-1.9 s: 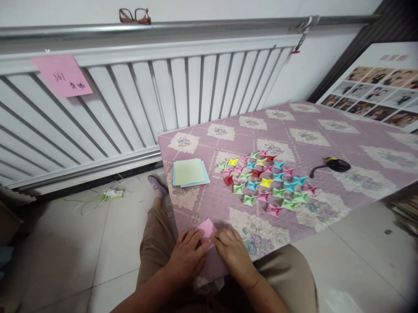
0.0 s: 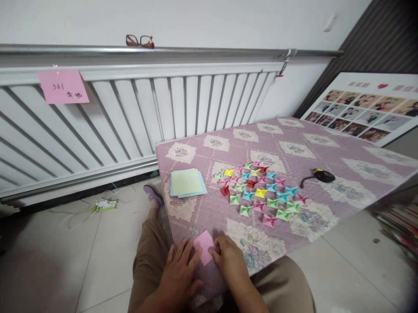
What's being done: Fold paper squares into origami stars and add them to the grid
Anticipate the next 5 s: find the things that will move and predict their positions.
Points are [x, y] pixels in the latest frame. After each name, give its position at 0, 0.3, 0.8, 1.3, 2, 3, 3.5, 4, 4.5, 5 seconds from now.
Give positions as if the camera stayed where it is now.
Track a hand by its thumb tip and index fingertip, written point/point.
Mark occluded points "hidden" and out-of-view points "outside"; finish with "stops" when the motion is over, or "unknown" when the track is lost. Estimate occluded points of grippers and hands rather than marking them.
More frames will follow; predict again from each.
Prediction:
left hand: [197, 276]/[200, 248] [196, 245]/[196, 239] [196, 246]/[197, 238] [196, 247]/[198, 237] [197, 242]/[200, 243] [198, 257]/[198, 259] [198, 251]/[196, 255] [199, 249]/[195, 253] [199, 248]/[195, 251] [198, 248]/[195, 250]
right hand: [216, 246]/[216, 248] [216, 246]/[216, 243] [216, 246]/[216, 245] [216, 247]/[215, 243] [212, 246]/[212, 249] [216, 259]/[214, 260] [218, 254]/[218, 260] stops

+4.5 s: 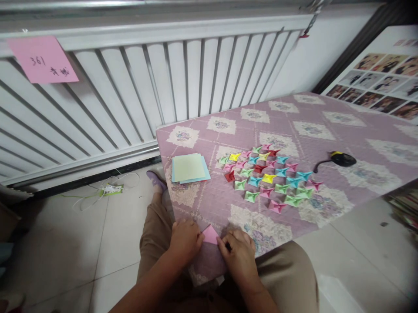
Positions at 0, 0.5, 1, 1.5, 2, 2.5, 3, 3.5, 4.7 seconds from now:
left hand: [202, 234]/[198, 236] [202, 234]/[198, 235] [208, 244]/[210, 240] [208, 243]/[212, 238] [205, 240]/[211, 234] [199, 236]/[208, 229] [202, 256]/[206, 242] [205, 257]/[209, 242] [197, 255]/[200, 239]
right hand: [220, 236]/[224, 246] [220, 237]/[224, 246] [222, 237]/[224, 243] [215, 255]/[208, 242] [223, 261]/[217, 247] [205, 254]/[205, 240] [207, 255]/[206, 241] [218, 256]/[212, 240] [214, 267]/[211, 241]

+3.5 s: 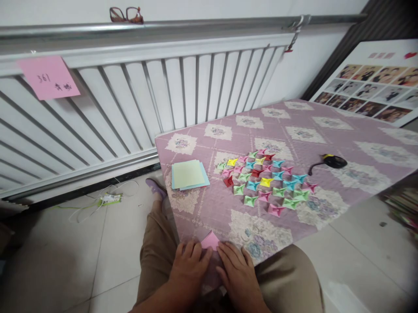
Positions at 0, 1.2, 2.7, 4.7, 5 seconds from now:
pink origami paper: [210, 241] [209, 242] [206, 241] [220, 278] [222, 269]
left hand: [207, 265]/[211, 249] [198, 263]/[202, 246] [192, 251]/[197, 235] [214, 279]/[216, 288] [214, 276]/[213, 280]
right hand: [220, 263]/[213, 247] [217, 275]/[212, 248] [214, 242]/[211, 245] unknown

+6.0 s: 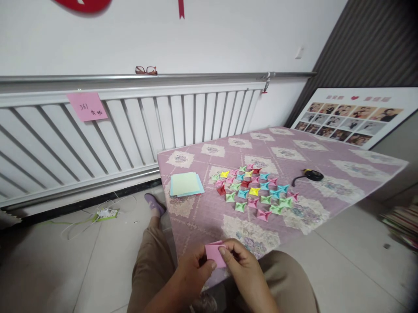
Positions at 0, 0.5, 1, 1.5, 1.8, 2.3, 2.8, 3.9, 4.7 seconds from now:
pink origami paper: [216, 254] [219, 258] [220, 262] [220, 260] [219, 257] [217, 254] [212, 251] hidden [212, 245]
left hand: [214, 264]/[221, 251] [219, 271]/[225, 264] [217, 275]/[224, 278] [214, 267]/[213, 274] [210, 260]/[206, 271] [208, 259]/[205, 269] [197, 254]/[201, 250] [218, 280]/[217, 261] [217, 277]/[217, 259]
right hand: [220, 247]/[219, 254] [223, 248]/[228, 259] [223, 250]/[229, 261] [223, 247]/[224, 255] [223, 246]/[229, 259] [222, 243]/[227, 256] [215, 240]/[221, 249] [202, 235]/[202, 216] [217, 230]/[214, 220]

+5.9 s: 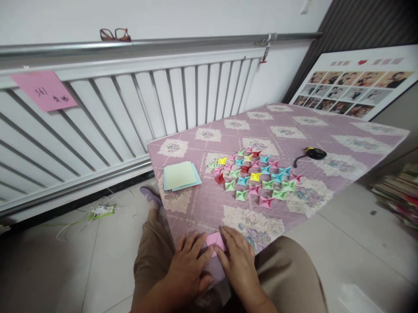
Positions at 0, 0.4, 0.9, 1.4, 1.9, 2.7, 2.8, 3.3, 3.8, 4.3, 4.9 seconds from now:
left hand: [212, 280]/[215, 249] [221, 286]/[218, 254] [213, 257]/[214, 243] [208, 246]/[212, 248] [209, 247]/[210, 244] [209, 244]/[210, 247] [208, 244]/[210, 247] [208, 252]/[207, 254] [208, 251]/[208, 253] [210, 261]/[217, 248] [209, 267]/[214, 253]
right hand: [219, 245]/[219, 229] [221, 247]/[218, 234] [223, 248]/[218, 239] [222, 247]/[218, 239] [223, 247]/[223, 247] [217, 247]/[219, 247] [219, 247]/[222, 249] [223, 252]/[224, 257] [224, 253]/[221, 254] [226, 257]/[219, 253] [230, 261]/[220, 254]

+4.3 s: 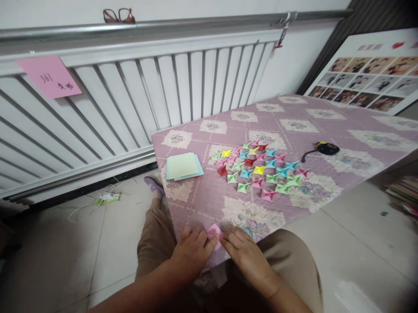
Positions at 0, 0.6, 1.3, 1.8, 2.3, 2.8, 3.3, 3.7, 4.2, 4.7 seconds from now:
left hand: [208, 246]/[216, 235] [208, 251]/[213, 240] [209, 254]/[216, 243] [209, 255]/[213, 240] [211, 253]/[212, 240] [209, 251]/[211, 238] [205, 247]/[209, 238] [207, 243]/[205, 238] [210, 240]/[209, 237] [204, 229]/[206, 234]
right hand: [224, 244]/[218, 240] [228, 247]/[219, 241] [227, 250]/[218, 240] [214, 259]/[210, 242] [219, 260]/[211, 242] [227, 261]/[216, 242] [224, 255]/[220, 238] [219, 245]/[218, 233] [220, 244]/[218, 235] [218, 235]/[218, 244]

